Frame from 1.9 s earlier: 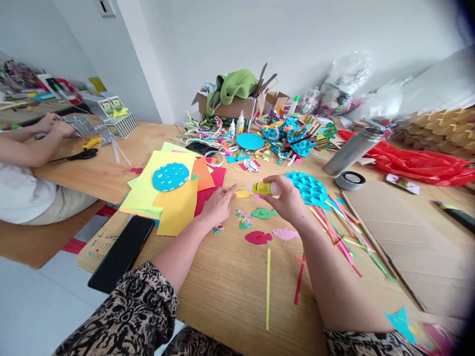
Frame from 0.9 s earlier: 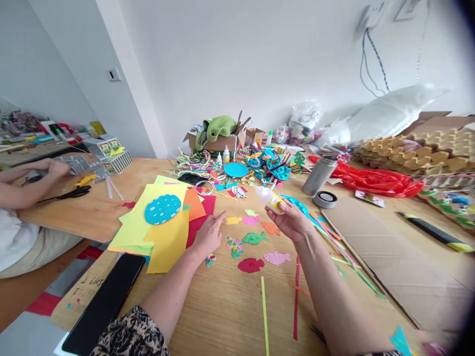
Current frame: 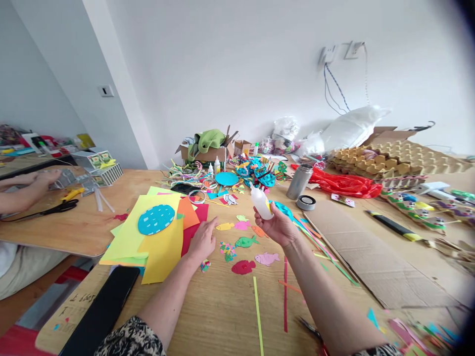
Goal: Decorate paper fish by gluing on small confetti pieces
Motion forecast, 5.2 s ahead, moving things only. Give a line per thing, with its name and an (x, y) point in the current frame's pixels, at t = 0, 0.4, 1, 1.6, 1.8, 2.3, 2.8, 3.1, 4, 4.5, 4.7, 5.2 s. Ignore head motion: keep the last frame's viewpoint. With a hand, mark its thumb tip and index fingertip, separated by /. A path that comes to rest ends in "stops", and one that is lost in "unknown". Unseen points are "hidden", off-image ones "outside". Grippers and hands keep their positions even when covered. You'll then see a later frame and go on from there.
white glue bottle with yellow label: (260, 203) (262, 206) (265, 205) (265, 207) (265, 207) (272, 201) (261, 203) (254, 203) stops
right hand: (269, 203)/(261, 202) (271, 206)/(260, 204) (274, 207)/(259, 205) (273, 208)/(258, 207) (273, 208)/(259, 207) (271, 207)/(262, 202) (252, 213)/(256, 211) (248, 213)/(251, 208) stops

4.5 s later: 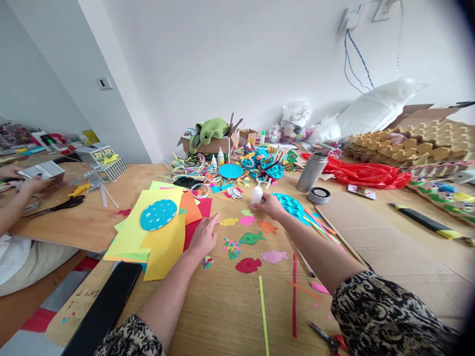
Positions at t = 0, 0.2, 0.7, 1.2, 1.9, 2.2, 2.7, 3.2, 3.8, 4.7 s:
white glue bottle with yellow label: (257, 195) (257, 195) (257, 195) (257, 195) (257, 194) (257, 194) (258, 194) (256, 194) (267, 188) (300, 186)
left hand: (209, 233)/(221, 211) (210, 233)/(221, 212) (210, 234)/(221, 212) (210, 233)/(221, 212) (210, 234)/(220, 212) (210, 233)/(220, 212) (210, 233)/(221, 212) (211, 233)/(221, 212) (210, 231)/(218, 209) (213, 227)/(210, 202)
right hand: (252, 206)/(257, 199) (252, 205)/(257, 199) (253, 206)/(259, 200) (254, 206)/(260, 198) (254, 204)/(260, 196) (252, 203)/(257, 195) (255, 202)/(258, 196) (255, 205)/(258, 197) (265, 198)/(268, 192) (296, 198)/(298, 187)

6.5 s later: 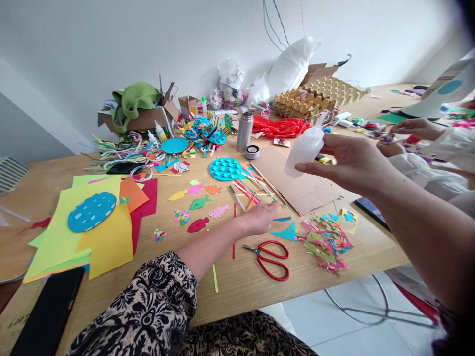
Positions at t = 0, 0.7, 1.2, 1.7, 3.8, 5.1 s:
white glue bottle with yellow label: hidden (202, 160) (188, 172) (187, 173) (191, 170) (191, 170)
left hand: (267, 220)/(279, 207) (179, 178)/(177, 179) unknown

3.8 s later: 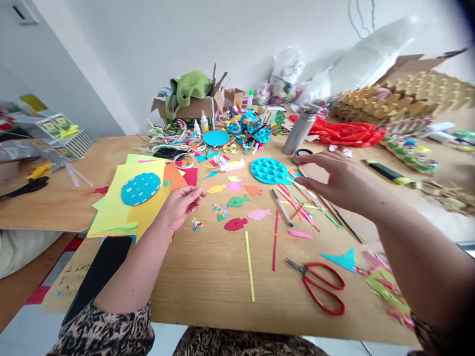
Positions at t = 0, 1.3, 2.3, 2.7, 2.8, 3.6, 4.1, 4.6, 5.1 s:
thin wooden stick: (321, 196) (321, 196) (321, 196) (321, 196) (321, 196) (323, 196) (342, 183) (345, 217) (263, 263)
left hand: (205, 191)/(206, 195) (240, 246)/(239, 233) (215, 219)/(214, 204) (216, 221)/(216, 205) (217, 221)/(216, 205) (217, 222)/(216, 206) (218, 222)/(218, 207) (233, 244)/(232, 231) (242, 257)/(235, 239)

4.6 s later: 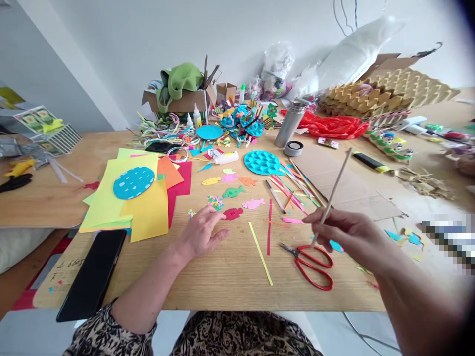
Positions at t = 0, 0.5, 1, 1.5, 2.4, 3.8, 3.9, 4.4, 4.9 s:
thin wooden stick: (332, 196) (258, 247) (329, 166) (269, 185) (245, 183) (249, 183) (252, 181) (252, 184) (245, 187)
left hand: (229, 231)/(228, 220) (238, 243)/(231, 227) (237, 243)/(231, 228) (240, 245)/(235, 227) (240, 246)/(236, 224) (241, 249)/(235, 225) stops
right hand: (310, 225)/(304, 224) (268, 258)/(270, 266) (293, 188)/(288, 198) (245, 198)/(242, 204) (236, 199)/(238, 208) (237, 199)/(239, 207) (239, 198)/(240, 206) (237, 201)/(236, 207) (233, 202)/(233, 209)

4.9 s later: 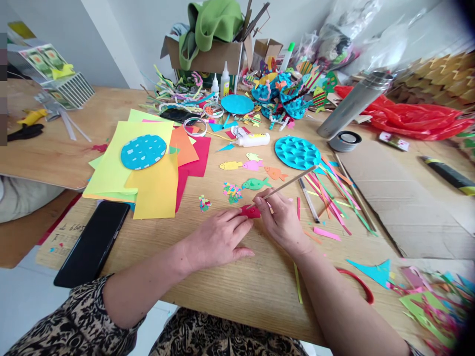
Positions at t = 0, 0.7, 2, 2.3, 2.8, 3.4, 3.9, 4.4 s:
thin wooden stick: (285, 185) (281, 186) (286, 183) (288, 183) (314, 182) (286, 186) stops
right hand: (257, 199)/(256, 207) (256, 199)/(253, 207) (260, 198)/(259, 207) (262, 198)/(261, 207) (270, 197)/(266, 205) (257, 200)/(255, 208) stops

